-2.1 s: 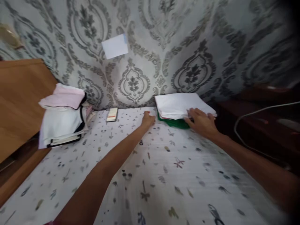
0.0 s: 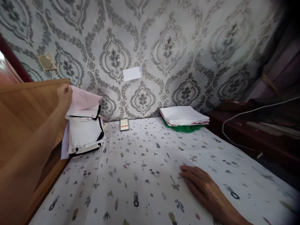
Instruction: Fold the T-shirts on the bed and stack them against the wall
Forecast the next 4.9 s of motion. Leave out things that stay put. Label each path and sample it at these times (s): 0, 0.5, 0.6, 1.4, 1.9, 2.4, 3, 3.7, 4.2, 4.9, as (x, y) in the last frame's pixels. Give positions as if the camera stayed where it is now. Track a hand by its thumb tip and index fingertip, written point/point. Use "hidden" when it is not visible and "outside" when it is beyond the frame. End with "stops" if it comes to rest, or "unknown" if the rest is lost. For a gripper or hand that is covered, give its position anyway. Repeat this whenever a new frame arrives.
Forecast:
pink T-shirt with cartoon print: (107, 128) (133, 155) (146, 169) (170, 191) (176, 196) (179, 195) (172, 187) (194, 180) (188, 221) (192, 179)
right hand: (185, 179)/(179, 174) (157, 205)/(159, 164) (153, 201)/(156, 164) (191, 171)/(188, 165) (214, 183)/(213, 181) (213, 216)/(202, 199) (157, 151)/(162, 154) (194, 141)/(202, 147) unknown

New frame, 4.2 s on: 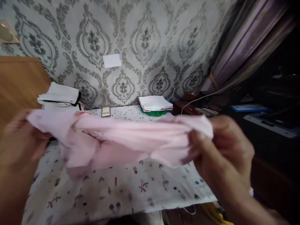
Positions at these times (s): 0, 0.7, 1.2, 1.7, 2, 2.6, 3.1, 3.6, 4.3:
pink T-shirt with cartoon print: (124, 139) (148, 140) (144, 142) (140, 168) (140, 168) (135, 161) (137, 158) (132, 153) (131, 150)
left hand: (61, 119)/(63, 119) (118, 129)/(118, 127) (108, 154)/(105, 147) (80, 177)/(81, 179) (97, 153)/(96, 149) (101, 112)/(100, 110) (107, 135)/(104, 128) (96, 123)/(93, 124) (95, 137)/(91, 133)
right hand: (191, 128)/(195, 135) (182, 159)/(182, 160) (179, 159)/(175, 159) unknown

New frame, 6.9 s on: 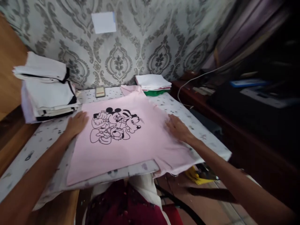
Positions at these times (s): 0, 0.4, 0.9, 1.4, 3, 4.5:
left hand: (87, 117)/(87, 113) (111, 126)/(113, 121) (168, 149)/(172, 145) (149, 161)/(156, 156) (97, 150)/(94, 154) (89, 105)/(89, 108)
right hand: (166, 121)/(166, 116) (184, 155)/(187, 156) (194, 166)/(193, 168) (195, 189)/(184, 181) (126, 154)/(120, 151) unknown

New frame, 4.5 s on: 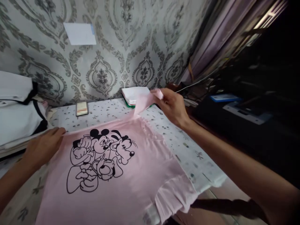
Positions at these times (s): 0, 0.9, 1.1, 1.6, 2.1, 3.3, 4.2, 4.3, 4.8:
pink T-shirt with cartoon print: (112, 169) (115, 171) (115, 170) (116, 171) (115, 177) (118, 175) (124, 176) (125, 177) (126, 174)
left hand: (62, 135)/(64, 136) (59, 142)/(60, 141) (60, 143)/(58, 146) (63, 144)/(65, 137) (83, 163)/(85, 156) (156, 204)/(162, 192) (161, 194)/(163, 196) (167, 190)/(168, 194) (107, 138)/(99, 141)

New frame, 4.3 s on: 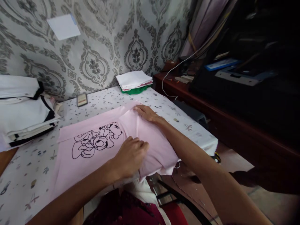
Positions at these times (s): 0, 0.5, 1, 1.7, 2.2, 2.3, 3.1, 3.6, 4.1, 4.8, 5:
left hand: (144, 150)/(145, 154) (97, 117)/(92, 120) (94, 117)/(93, 116) (93, 123)/(90, 118) (114, 128)/(117, 129) (113, 126)/(116, 129) (91, 119)/(92, 119) (90, 122)/(90, 123) (118, 135)/(121, 130) (105, 126)/(102, 118) (103, 126)/(103, 119)
right hand: (135, 107)/(135, 113) (136, 111)/(133, 111) (133, 103)/(131, 105) (131, 104)/(127, 104) (126, 118)/(122, 117) (126, 116)/(122, 117) (133, 109)/(127, 108) (134, 109)/(132, 107) (126, 114)/(129, 118) (137, 120)/(133, 114) (168, 133)/(166, 133)

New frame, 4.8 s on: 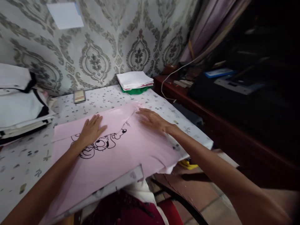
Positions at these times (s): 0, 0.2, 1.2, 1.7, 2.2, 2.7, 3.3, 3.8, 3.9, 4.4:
pink T-shirt with cartoon print: (112, 147) (110, 145) (113, 140) (104, 132) (106, 133) (108, 132) (108, 130) stops
left hand: (106, 126)/(102, 118) (105, 126)/(103, 118) (49, 181)/(57, 174) unknown
right hand: (140, 121)/(136, 115) (173, 136)/(170, 135) unknown

